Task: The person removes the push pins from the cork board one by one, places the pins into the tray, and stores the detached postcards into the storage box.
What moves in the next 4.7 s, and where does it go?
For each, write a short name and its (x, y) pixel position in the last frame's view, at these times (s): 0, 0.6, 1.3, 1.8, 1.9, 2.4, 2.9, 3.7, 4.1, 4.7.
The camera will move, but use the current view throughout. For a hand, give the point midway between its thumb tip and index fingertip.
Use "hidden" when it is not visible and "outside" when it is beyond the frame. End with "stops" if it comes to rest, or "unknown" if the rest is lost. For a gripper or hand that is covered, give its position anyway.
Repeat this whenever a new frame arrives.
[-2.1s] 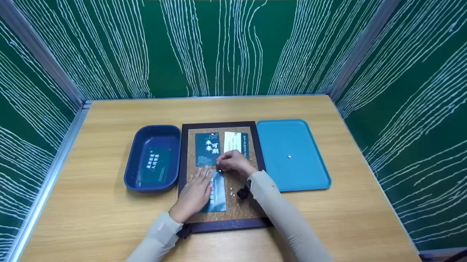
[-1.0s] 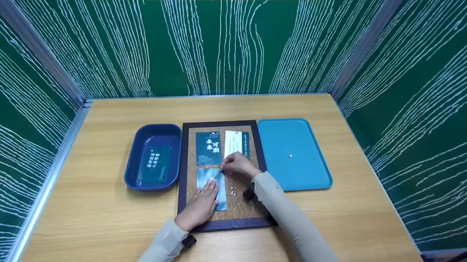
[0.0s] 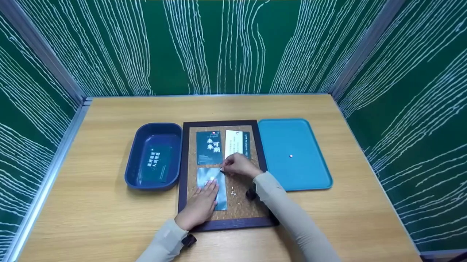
small metal push pin: (221, 170) (221, 170) (222, 170) (222, 170) (222, 170) (222, 170) (222, 169) (226, 164) (233, 160) (243, 156)
right hand: (231, 168) (231, 168) (232, 169) (232, 169) (232, 169) (232, 169) (233, 168) (238, 163) (244, 159) (255, 155)

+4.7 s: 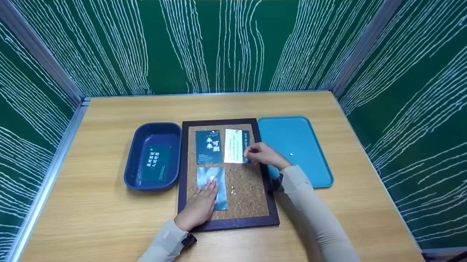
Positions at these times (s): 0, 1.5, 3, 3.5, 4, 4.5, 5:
small metal push pin: (243, 155) (273, 148) (288, 146) (288, 146) (287, 154) stops
right hand: (255, 154) (284, 146) (298, 144) stops

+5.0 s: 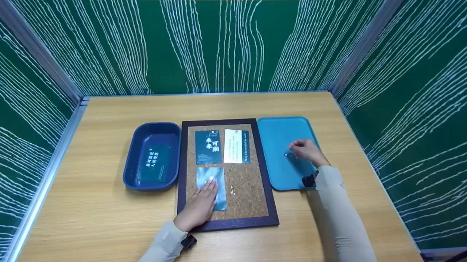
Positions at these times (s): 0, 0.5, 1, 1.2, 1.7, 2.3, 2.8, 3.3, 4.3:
right hand: (299, 145) (298, 144) (292, 143) (289, 142) (279, 144) (266, 149) (256, 156) (246, 163) (237, 170)

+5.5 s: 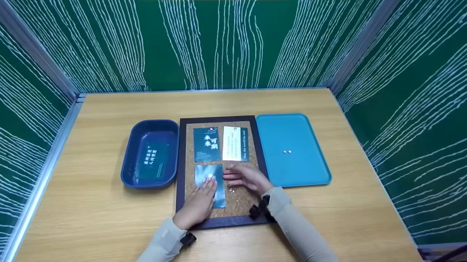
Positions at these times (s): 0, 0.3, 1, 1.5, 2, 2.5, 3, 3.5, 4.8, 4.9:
right hand: (238, 167) (238, 167) (237, 166) (235, 167) (234, 168) (231, 169) stops

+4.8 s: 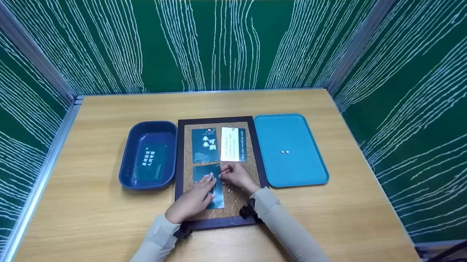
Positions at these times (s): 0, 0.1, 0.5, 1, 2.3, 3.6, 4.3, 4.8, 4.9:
teal postcard with two lines of white Chinese text: (208, 186) (208, 186) (208, 187) (208, 187) (209, 187) (208, 185) (202, 174) (193, 161) (191, 159)
left hand: (224, 185) (223, 181) (201, 160) (148, 141) (130, 150) stops
right hand: (229, 173) (230, 173) (230, 173) (230, 173) (230, 173) (230, 170) (225, 158) (217, 146) (214, 144)

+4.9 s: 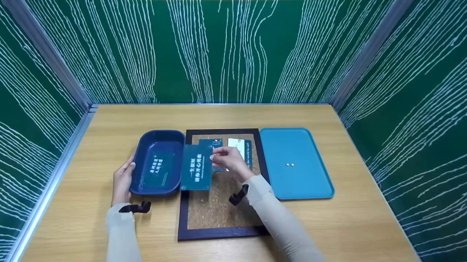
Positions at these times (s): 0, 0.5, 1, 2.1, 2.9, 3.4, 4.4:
teal postcard with two lines of white Chinese text: (197, 167) (184, 160) (171, 160) (160, 163) (158, 164) (157, 165) (161, 174)
right hand: (221, 154) (209, 147) (196, 147) (185, 151) (182, 152) stops

